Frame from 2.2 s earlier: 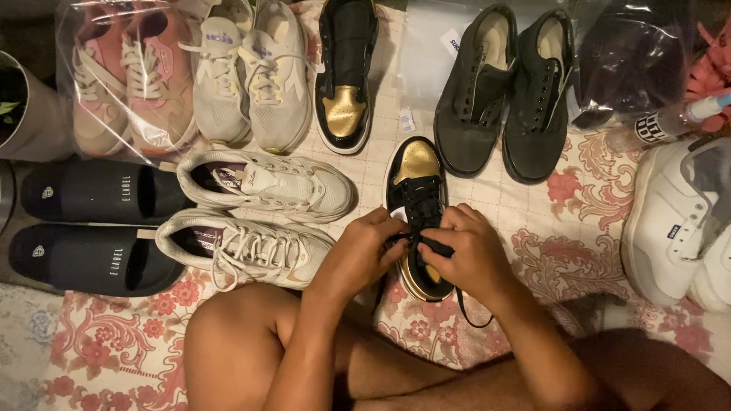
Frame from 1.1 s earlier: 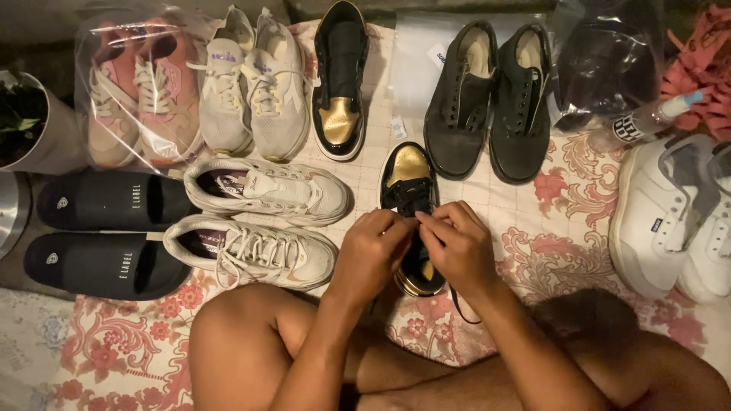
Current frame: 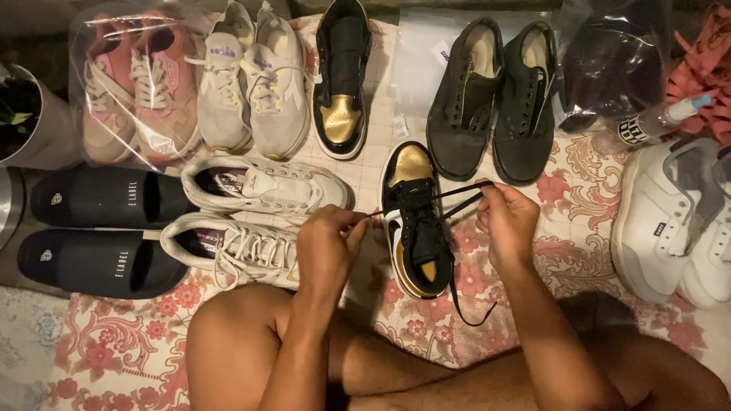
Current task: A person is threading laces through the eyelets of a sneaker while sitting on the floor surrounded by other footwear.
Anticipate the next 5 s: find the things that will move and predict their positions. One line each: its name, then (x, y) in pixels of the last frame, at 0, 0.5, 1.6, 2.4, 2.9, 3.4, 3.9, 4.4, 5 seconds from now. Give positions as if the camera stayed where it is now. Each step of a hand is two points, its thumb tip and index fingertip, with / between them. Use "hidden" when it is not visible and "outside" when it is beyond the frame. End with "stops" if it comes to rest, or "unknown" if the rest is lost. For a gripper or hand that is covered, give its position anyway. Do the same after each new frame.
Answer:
black shoelace: (423, 205) (422, 209) (416, 220) (418, 221) (415, 220) (414, 218) (415, 219) stops
left hand: (366, 225)/(366, 221) (360, 230)/(364, 228) (398, 229)/(393, 231) (390, 236)/(389, 235) (395, 239)/(393, 237) (401, 253)/(397, 245) (412, 255)/(395, 244) (409, 253)/(395, 241) (392, 233)/(383, 238)
right hand: (488, 188)/(482, 185) (493, 185)/(489, 187) (427, 250)/(424, 245) (425, 251)/(421, 245) (422, 249)/(419, 242) (420, 246)/(417, 243) (424, 253)/(432, 257) (455, 298)/(465, 298) (481, 311)/(485, 306)

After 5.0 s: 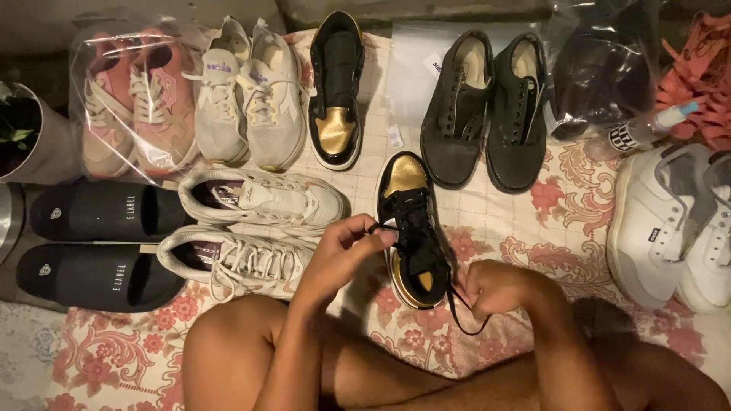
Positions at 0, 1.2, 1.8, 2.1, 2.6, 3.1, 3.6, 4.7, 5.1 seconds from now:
left hand: (388, 242)/(379, 248) (393, 265)/(389, 268) (393, 235)/(398, 238) (397, 232)/(402, 232) (408, 247)/(403, 239) (403, 268)/(397, 237) (406, 264)/(396, 239) (422, 277)/(412, 272) (379, 248)/(381, 255)
right hand: (480, 319)/(484, 314) (439, 267)/(439, 257) (437, 276)/(444, 274) (453, 288)/(469, 285) (491, 296)/(498, 293) (412, 255)/(415, 252) (423, 259)/(432, 266) (439, 280)/(447, 257) (443, 273)/(457, 270)

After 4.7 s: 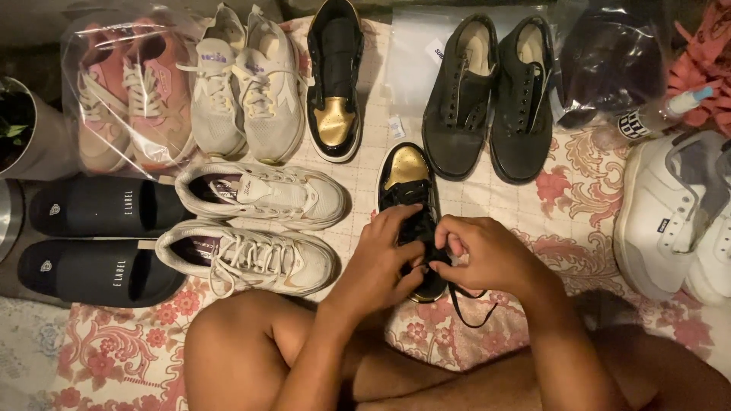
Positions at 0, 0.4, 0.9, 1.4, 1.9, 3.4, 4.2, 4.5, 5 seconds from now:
black and gold sneaker: (411, 219) (413, 221) (410, 223) (407, 220) (412, 221) (416, 222) (410, 255) (407, 256) (401, 250)
black shoelace: (420, 225) (413, 227) (414, 227) (413, 221) (417, 223) (417, 214) (410, 242) (406, 242) (402, 234)
left hand: (421, 271)/(412, 265) (377, 242)/(380, 249) (387, 292)/(356, 250) (403, 260)/(393, 245) (413, 255)/(406, 252) (423, 282)/(419, 266) (423, 289)/(414, 272) (413, 279)/(410, 275) (402, 273)/(397, 269)
right hand: (440, 273)/(448, 250) (443, 267)/(457, 263) (441, 263)/(460, 259) (430, 249)/(436, 252) (444, 226)/(445, 233) (427, 283)/(429, 261) (426, 282)/(425, 281) (425, 283)/(423, 277) (418, 265)/(415, 258)

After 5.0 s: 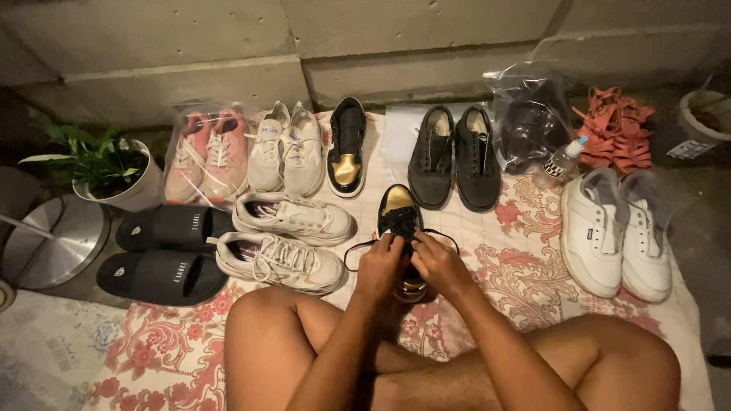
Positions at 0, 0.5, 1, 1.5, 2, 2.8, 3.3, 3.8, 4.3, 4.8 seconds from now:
black and gold sneaker: (402, 237) (404, 238) (403, 229) (400, 232) (405, 231) (405, 232) (406, 230) (405, 230) (403, 226) (405, 221)
left hand: (402, 251)/(399, 245) (400, 252)/(401, 245) (401, 247)/(397, 236) (397, 240)/(398, 233) (402, 246)/(400, 237) (394, 251)/(390, 243) (404, 253)/(392, 235) (395, 247)/(393, 238) (395, 252)/(392, 231) (400, 251)/(395, 239)
right hand: (414, 252)/(412, 246) (411, 263)/(413, 241) (410, 252)/(416, 235) (413, 243)/(415, 239) (418, 253)/(421, 235) (416, 252)/(422, 213) (416, 248)/(423, 226) (420, 249)/(424, 228) (423, 240)/(421, 222) (425, 231)/(421, 216)

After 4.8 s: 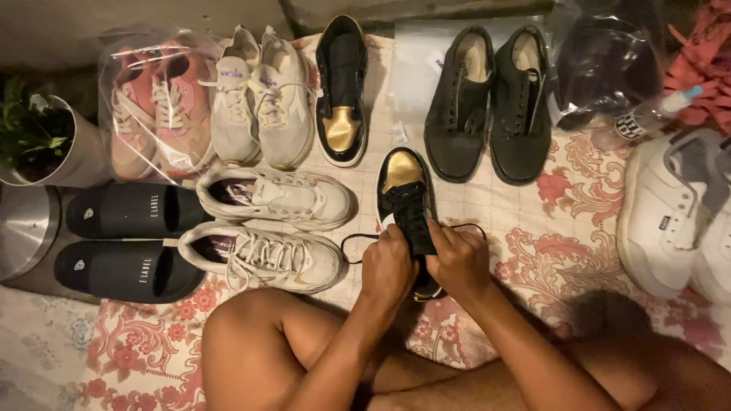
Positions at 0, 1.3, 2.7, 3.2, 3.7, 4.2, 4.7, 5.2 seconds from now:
left hand: (404, 254)/(397, 241) (409, 262)/(392, 223) (412, 256)/(393, 236) (407, 254)/(399, 225) (407, 263)/(392, 216) (413, 260)/(394, 224) (409, 269)/(387, 227) (399, 267)/(389, 227)
right hand: (434, 236)/(429, 219) (430, 243)/(424, 214) (422, 251)/(425, 221) (427, 261)/(427, 226) (430, 260)/(432, 221) (435, 257)/(430, 218) (434, 253)/(429, 220) (435, 248)/(422, 217)

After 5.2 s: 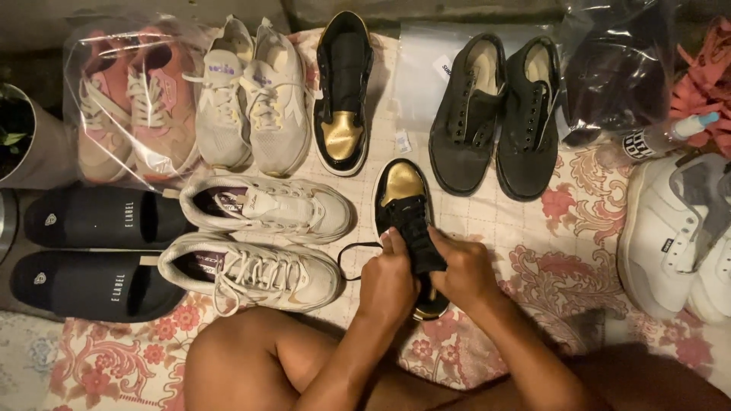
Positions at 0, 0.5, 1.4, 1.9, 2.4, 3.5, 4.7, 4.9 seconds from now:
left hand: (401, 275)/(390, 232) (399, 273)/(392, 227) (393, 272)/(383, 227) (408, 264)/(396, 228) (415, 282)/(403, 225) (383, 237)/(370, 251) (399, 220)/(394, 235) (370, 205)/(376, 213)
right hand: (439, 257)/(427, 225) (438, 250)/(427, 222) (431, 256)/(423, 217) (435, 263)/(430, 227) (434, 281)/(428, 228) (468, 217)/(480, 204) (471, 205)/(452, 208) (513, 189)/(492, 194)

